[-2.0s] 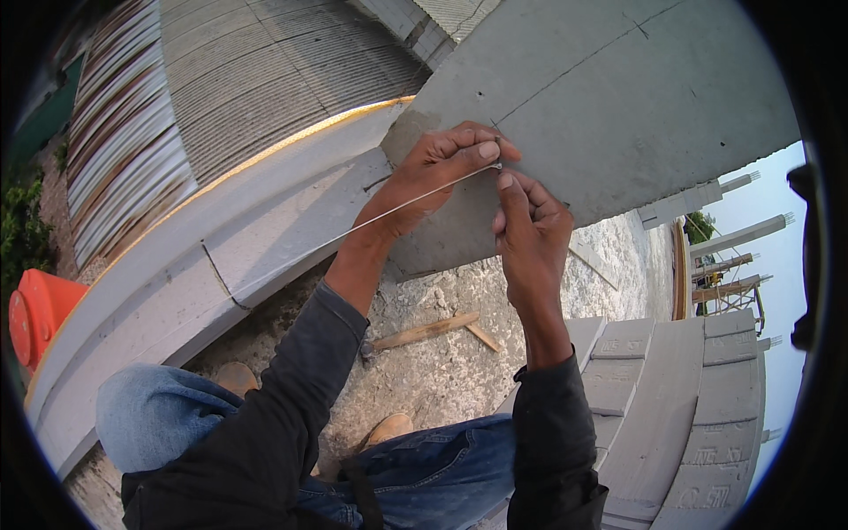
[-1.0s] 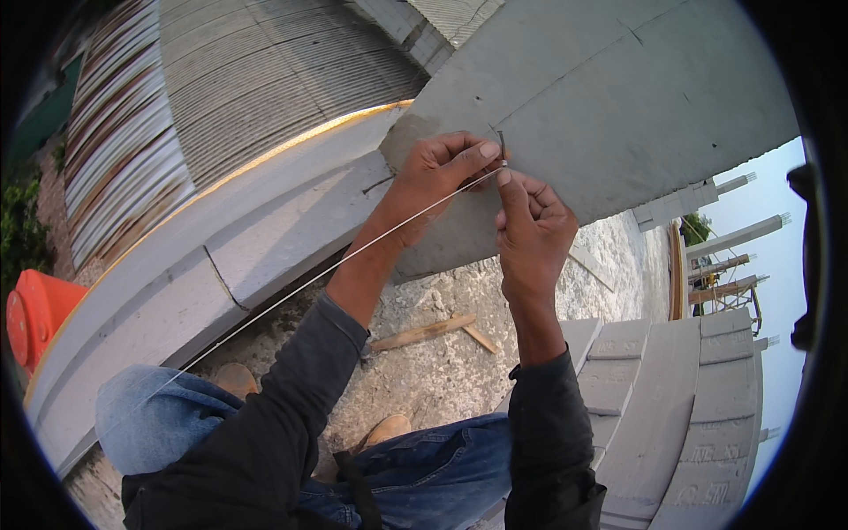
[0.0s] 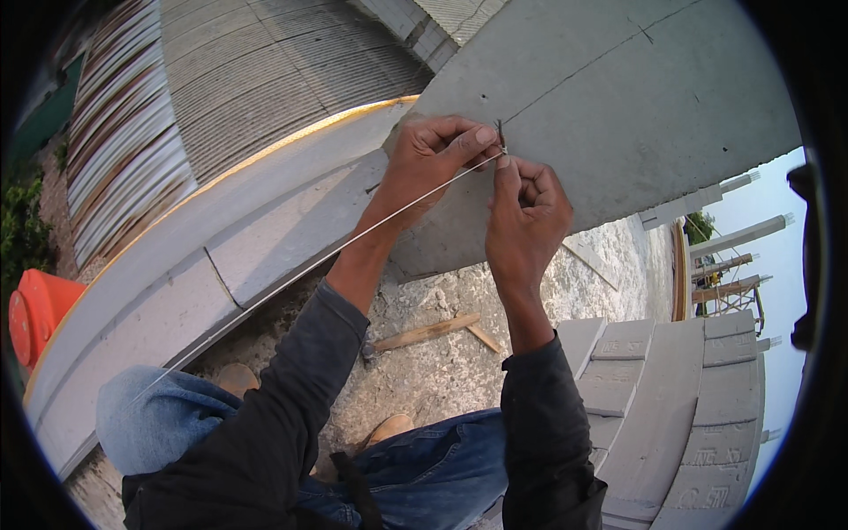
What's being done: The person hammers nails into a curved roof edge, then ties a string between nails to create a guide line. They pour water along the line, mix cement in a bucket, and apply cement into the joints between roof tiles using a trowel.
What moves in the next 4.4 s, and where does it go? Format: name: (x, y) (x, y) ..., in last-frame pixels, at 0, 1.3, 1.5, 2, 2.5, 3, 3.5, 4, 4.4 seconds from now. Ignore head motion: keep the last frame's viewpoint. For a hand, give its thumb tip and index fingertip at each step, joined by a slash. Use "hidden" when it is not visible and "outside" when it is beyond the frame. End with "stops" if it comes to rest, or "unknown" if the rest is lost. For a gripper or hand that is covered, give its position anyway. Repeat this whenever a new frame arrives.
bent metal nail: (501, 136) (504, 129) (494, 126) (490, 124) (506, 140) (507, 135) (498, 129) (488, 124) (493, 135)
white guide string: (395, 212) (397, 193) (388, 177) (388, 162) (405, 178) (404, 181) (395, 169) (413, 137) (421, 146)
left hand: (491, 147)/(496, 136) (498, 146)/(501, 132) (492, 136)/(491, 123) (489, 132)/(485, 122) (498, 146)/(501, 136) (493, 140)/(505, 128) (489, 137)/(495, 128) (483, 127)/(478, 116) (485, 139)/(481, 128)
right hand: (508, 161)/(499, 174) (512, 142)/(517, 120) (511, 155)/(526, 128) (502, 198)/(514, 173) (520, 162)/(531, 140) (516, 149)/(520, 136) (512, 154)/(524, 136) (508, 216)/(517, 193) (516, 197)/(526, 182)

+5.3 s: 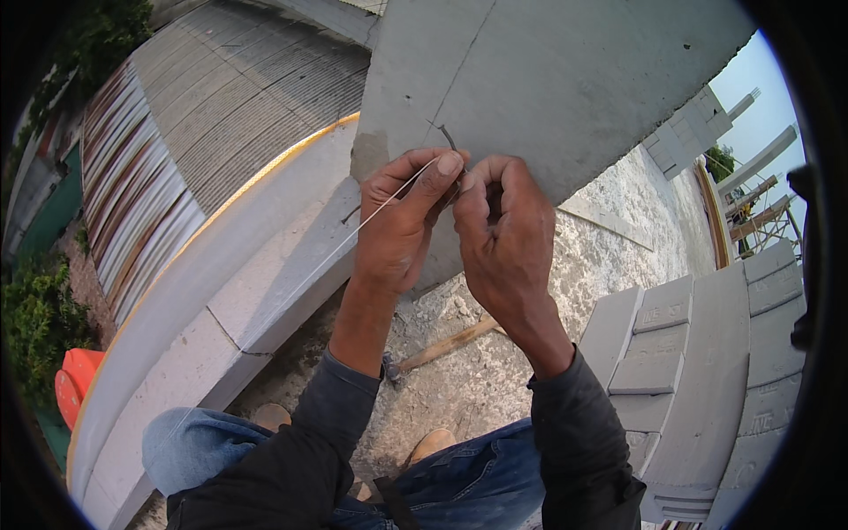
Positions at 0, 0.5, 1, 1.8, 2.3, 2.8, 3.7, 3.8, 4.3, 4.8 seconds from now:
bent metal nail: (449, 140) (456, 145) (454, 151) (463, 144) (430, 118) (433, 119) (436, 119) (430, 121) (443, 123) (445, 119)
white guide string: (372, 215) (376, 231) (375, 221) (379, 210) (353, 166) (358, 165) (354, 185) (350, 193) (360, 206) (362, 205)
left hand: (444, 164)/(455, 153) (452, 170)/(464, 165) (444, 168)/(464, 160) (458, 155)/(457, 140) (426, 127)/(423, 117) (428, 126)/(423, 115) (423, 135)/(427, 122) (426, 135)/(429, 121) (448, 137)/(433, 117) (439, 134)/(435, 124)
right hand: (460, 186)/(477, 192) (465, 184)/(480, 194) (466, 190)/(477, 201) (473, 180)/(485, 185) (456, 183)/(469, 155) (438, 204)/(448, 184) (448, 128)/(435, 101) (453, 129)/(435, 107) (458, 124)/(458, 115) (458, 121)/(458, 109)

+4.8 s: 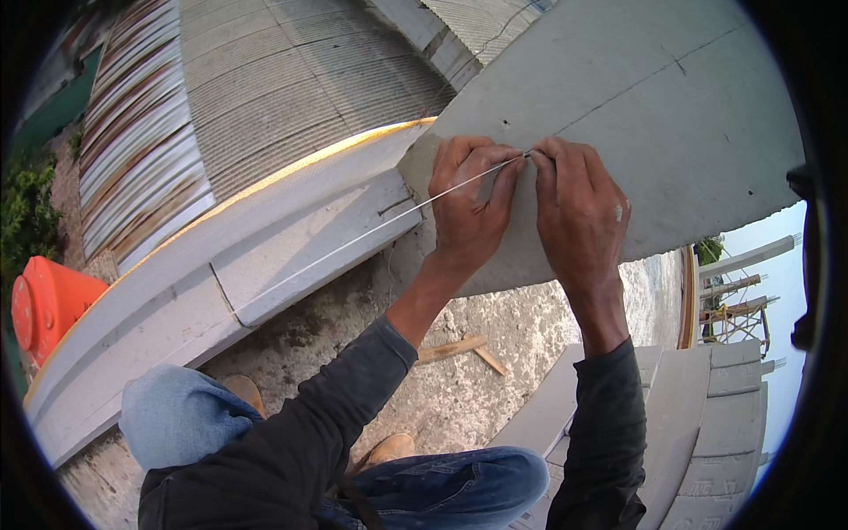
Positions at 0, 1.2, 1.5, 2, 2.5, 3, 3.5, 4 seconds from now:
bent metal nail: (527, 155) (500, 148) (496, 145) (495, 146) (496, 152) stops
white guide string: (419, 207) (430, 159) (447, 149) (444, 152) (432, 164) (431, 165) (426, 177) (442, 170)
wooden-handled hammer: (440, 351) (440, 351) (440, 351) (438, 355) (429, 393) (560, 360) (542, 304) (550, 282)
left hand: (513, 165)/(514, 155) (496, 154)/(496, 146) (494, 152)/(495, 144) (492, 153)/(493, 147) (495, 157)/(493, 150) stops
right hand: (540, 163)/(546, 152) (429, 363)/(429, 353) (408, 366)/(409, 356) (385, 384)/(392, 365) (395, 389)/(398, 377) (488, 381)/(503, 339) (480, 331)/(494, 302) (477, 323)/(501, 274)

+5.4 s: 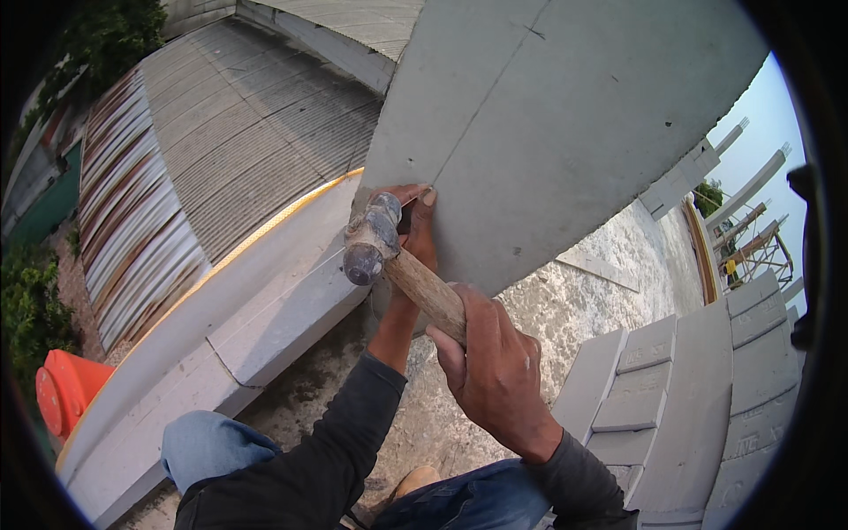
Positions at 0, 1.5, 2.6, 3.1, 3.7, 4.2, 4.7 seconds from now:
white guide string: (409, 200) (342, 251) (293, 330) stops
wooden-handled hammer: (417, 284) (459, 258) (538, 286) (550, 306) (545, 307) (536, 325) (501, 380)
left hand: (429, 196)/(424, 194) (434, 201)/(431, 194) (462, 209)/(453, 184) (476, 217)/(433, 169) (475, 222)/(449, 174) (430, 254)/(373, 220) (400, 309)/(362, 264)
right hand: (443, 324)/(468, 286) (452, 313)/(477, 292) (504, 322)/(510, 301) (516, 336)/(517, 309) (514, 335)/(513, 311) (508, 353)/(504, 325) (469, 393)/(486, 374)

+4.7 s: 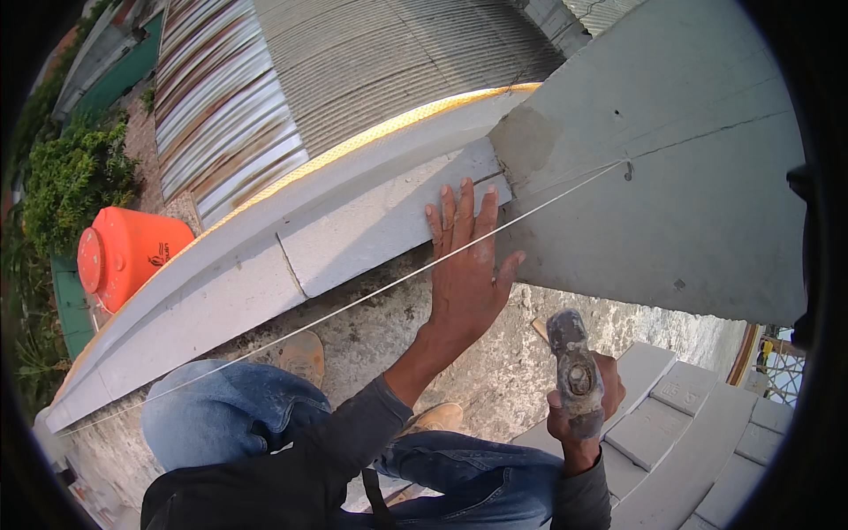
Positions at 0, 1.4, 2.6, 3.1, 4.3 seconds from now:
wooden-handled hammer: (578, 378) (470, 357) hidden hidden hidden
left hand: (511, 254)/(490, 192) outside outside outside outside
right hand: (547, 382)/(568, 365) (519, 388)/(504, 355) (262, 528)/(267, 482) (251, 527)/(229, 488) outside/(202, 529)

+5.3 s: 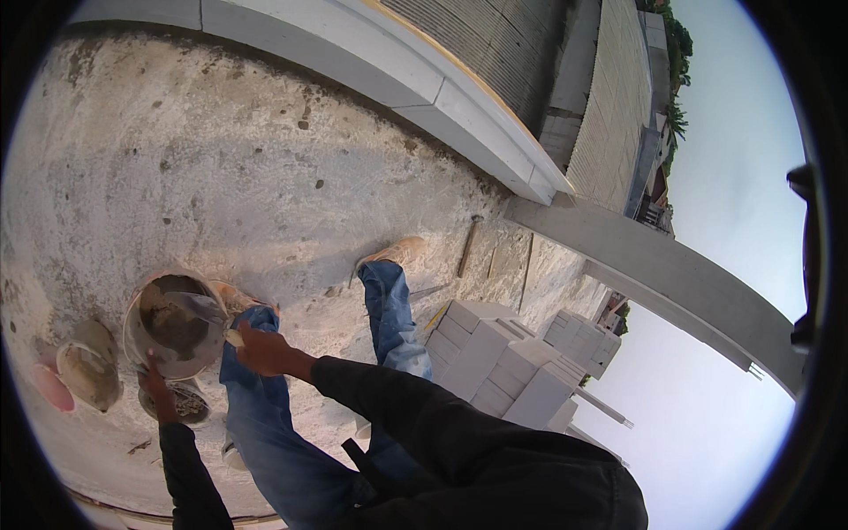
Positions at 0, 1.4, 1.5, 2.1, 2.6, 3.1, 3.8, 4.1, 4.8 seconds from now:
wooden-handled hammer: (468, 245) (468, 245) (468, 245) (460, 253) (454, 285) stops
orange mortar bucket: (176, 326) (501, 255) (504, 253) (506, 253) (477, 252) stops
wooden-handled trowel: (223, 327) (480, 274) (507, 286) (508, 279) (488, 291) (482, 287) stops
left hand: (151, 355)/(144, 351) (494, 233)/(494, 227) (494, 233)/(492, 228) (512, 221)/(511, 217) (468, 209)/(467, 207) (454, 205)/(445, 192) (457, 189)/(443, 156) (369, 205)/(408, 190) (221, 213)/(283, 189)
right hand: (237, 352)/(242, 330) (480, 290)/(467, 297) (486, 298)/(472, 304) (449, 256)/(453, 258) (373, 318)/(367, 321) (307, 50)/(257, 45) (67, 313)/(59, 302) (53, 328)/(31, 321) (69, 374)/(68, 365)

